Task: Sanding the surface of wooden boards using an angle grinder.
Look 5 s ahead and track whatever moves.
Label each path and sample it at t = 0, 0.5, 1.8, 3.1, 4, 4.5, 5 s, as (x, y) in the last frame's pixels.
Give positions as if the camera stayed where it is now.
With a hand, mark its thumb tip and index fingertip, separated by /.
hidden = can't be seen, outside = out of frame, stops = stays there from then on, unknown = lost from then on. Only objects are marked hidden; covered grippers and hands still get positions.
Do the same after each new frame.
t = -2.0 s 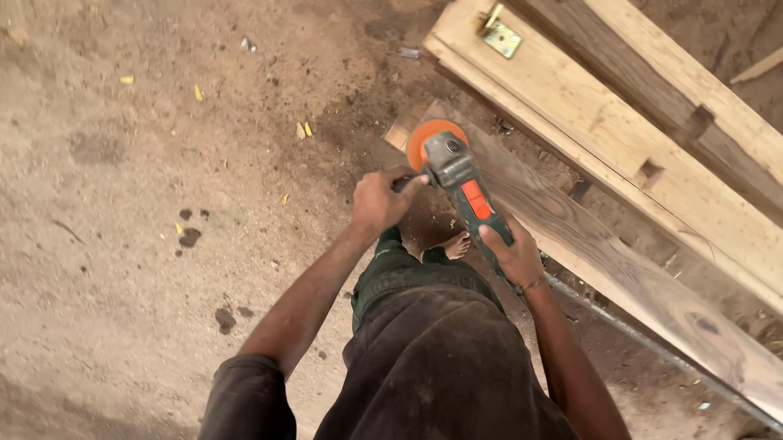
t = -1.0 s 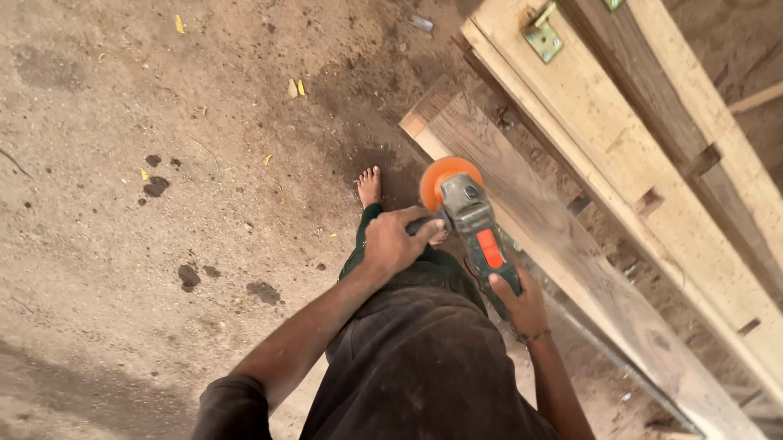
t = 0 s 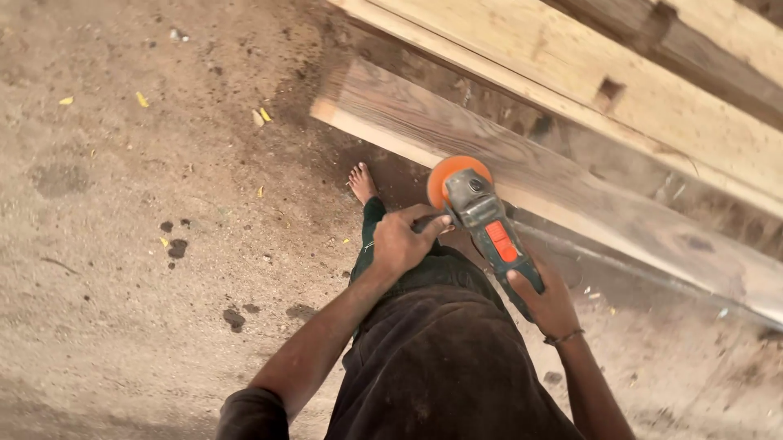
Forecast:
angle grinder with orange disc: (487, 225) (496, 246) (394, 164) (467, 185) (512, 211) (452, 169) (540, 229)
left hand: (449, 220)/(438, 213) (460, 234)/(452, 219) (349, 164)/(346, 155) (431, 175)/(423, 166) (492, 193)/(479, 180) (417, 158)/(407, 150) (523, 207)/(508, 195)
right hand: (511, 273)/(516, 247) (500, 291)/(507, 265) (421, 217)/(434, 180) (481, 239)/(496, 208) (508, 257)/(511, 232) (468, 224)/(479, 195) (535, 274)/(538, 251)

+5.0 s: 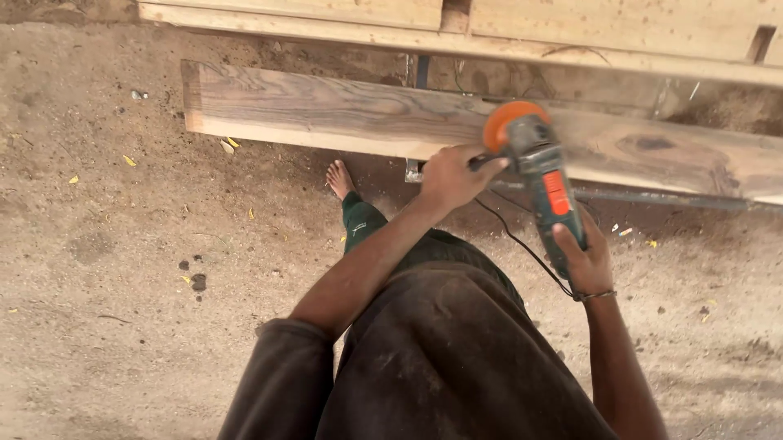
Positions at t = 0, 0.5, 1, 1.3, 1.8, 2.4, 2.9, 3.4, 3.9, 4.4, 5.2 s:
angle grinder with orange disc: (543, 176) (444, 169) (412, 180) (514, 182) (536, 191) (395, 188) (513, 200) (639, 221) (541, 206) (529, 185) (513, 222)
long wooden board with dark grain and knot: (563, 142) (563, 142) (563, 142) (563, 142) (563, 142) (563, 142) (563, 142) (563, 142) (563, 142) (563, 142) (567, 98)
left hand: (505, 162)/(493, 153) (406, 163)/(393, 156) (374, 185)/(362, 179) (478, 177)/(465, 172) (512, 176)/(493, 163) (356, 192)/(348, 188) (477, 193)/(466, 184) (622, 200)/(602, 185) (516, 189)/(505, 168) (499, 175)/(497, 160) (226, 110)/(216, 85)
right hand: (552, 229)/(561, 198) (463, 210)/(469, 181) (440, 222)/(449, 191) (532, 230)/(543, 204) (546, 235)/(544, 219) (426, 229)/(437, 199) (529, 249)/(542, 221) (633, 267)/(637, 252) (550, 224)/(532, 214) (516, 218)/(522, 196) (473, 245)/(494, 227)

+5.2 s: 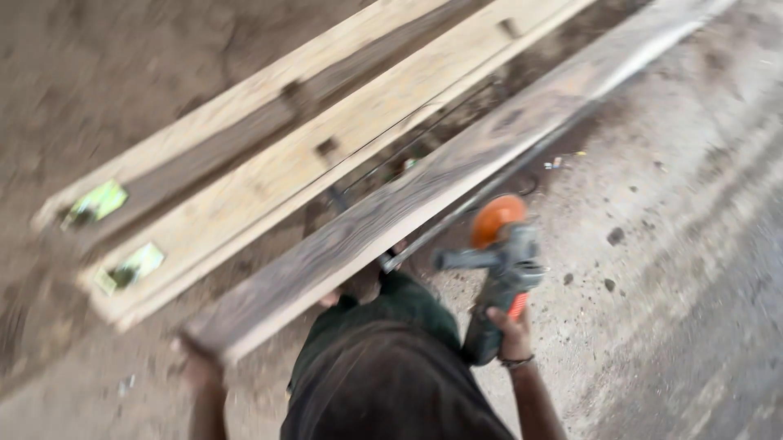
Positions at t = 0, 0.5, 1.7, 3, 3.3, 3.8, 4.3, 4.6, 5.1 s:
angle grinder with orange disc: (505, 274) (555, 302) (424, 283) (367, 327) (421, 309) (513, 267) (462, 280) (479, 260) (512, 221)
long wooden board with dark grain and knot: (459, 165) hidden (477, 218) stops
right hand: (493, 312)/(494, 287) (533, 333)/(535, 312) (451, 286)/(445, 275) (409, 339)/(388, 299) (459, 322)/(435, 283) (546, 286)/(521, 252) (514, 298)/(486, 261) (530, 281)/(507, 244) (556, 250)/(531, 217)

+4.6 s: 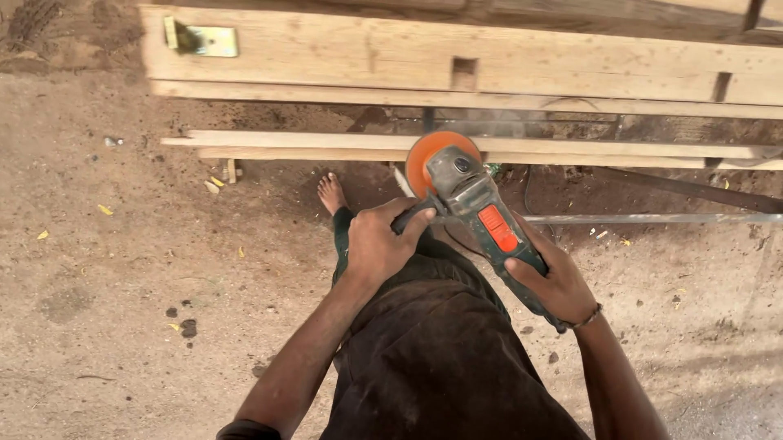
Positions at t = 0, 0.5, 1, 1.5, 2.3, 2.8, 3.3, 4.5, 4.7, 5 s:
angle grinder with orange disc: (480, 211) (540, 199) (422, 177) (502, 214) (626, 227) (675, 232) (583, 225) (563, 217) (546, 223) (627, 244)
left hand: (430, 212)/(416, 202) (492, 190)/(479, 179) (380, 185)/(373, 173) (451, 214)/(444, 203) (591, 220)/(571, 205) (642, 219)/(618, 212) (555, 227)/(540, 215) (536, 225)/(522, 210) (515, 232)/(499, 217) (590, 244)/(574, 231)
right hand: (508, 262)/(516, 217) (555, 254)/(559, 209) (451, 228)/(460, 179) (527, 262)/(536, 216) (642, 276)/(646, 235) (678, 280)/(672, 244) (610, 279)/(608, 235) (587, 267)/(588, 220) (578, 270)/(581, 223) (647, 293)/(651, 251)

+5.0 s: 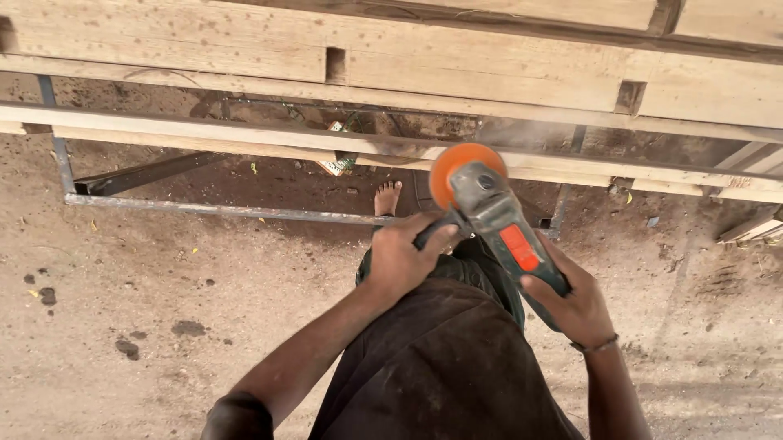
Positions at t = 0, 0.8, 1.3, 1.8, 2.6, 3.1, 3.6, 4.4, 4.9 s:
angle grinder with orange disc: (500, 227) (594, 231) (577, 226) (653, 245) (740, 267) (604, 244) (777, 282) (771, 333) (712, 314)
left hand: (450, 228)/(442, 215) (548, 224)/(533, 209) (541, 224)/(528, 209) (603, 233)/(587, 220) (702, 247)/(677, 224) (556, 242)/(545, 224) (745, 264)/(723, 243) outside (346, 169)/(308, 133)
right hand: (523, 279)/(541, 234) (611, 284)/(622, 241) (598, 281)/(611, 238) (669, 303)/(675, 259) (725, 317)/(740, 280) (624, 306)/(636, 256) (772, 337)/(782, 301) (717, 354)/(705, 327) (680, 336)/(652, 310)

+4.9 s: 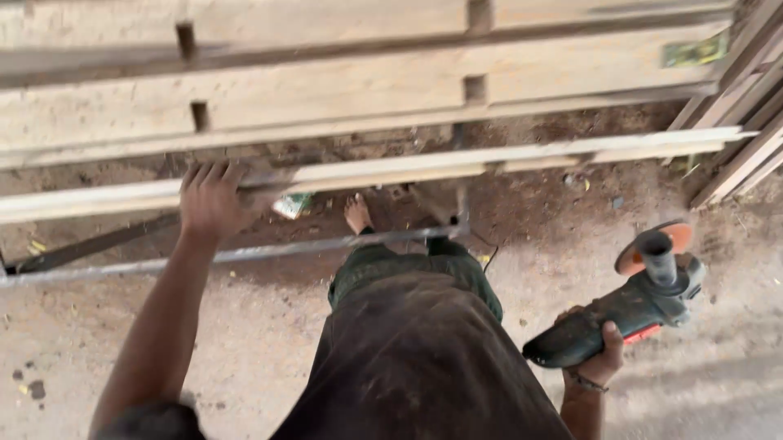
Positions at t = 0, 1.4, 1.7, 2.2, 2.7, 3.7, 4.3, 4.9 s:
angle grinder with orange disc: (630, 303) (428, 265) (366, 242) (247, 188) (267, 178) (149, 202) (150, 180) (199, 187)
long wooden board with dark grain and knot: (330, 177) (214, 150) stops
left hand: (279, 197)/(243, 167) (318, 234)/(333, 228) (297, 238)/(292, 233) (194, 197)/(199, 201) (224, 187)/(231, 188) (113, 224)/(129, 219) (112, 207)/(131, 204) (156, 204)/(171, 199)
right hand: (605, 327)/(582, 306) (432, 297)/(429, 284) (386, 265)/(392, 256) (270, 210)/(286, 197) (291, 210)/(300, 186) (170, 222)/(195, 184) (175, 205)/(208, 172) (226, 220)/(246, 187)

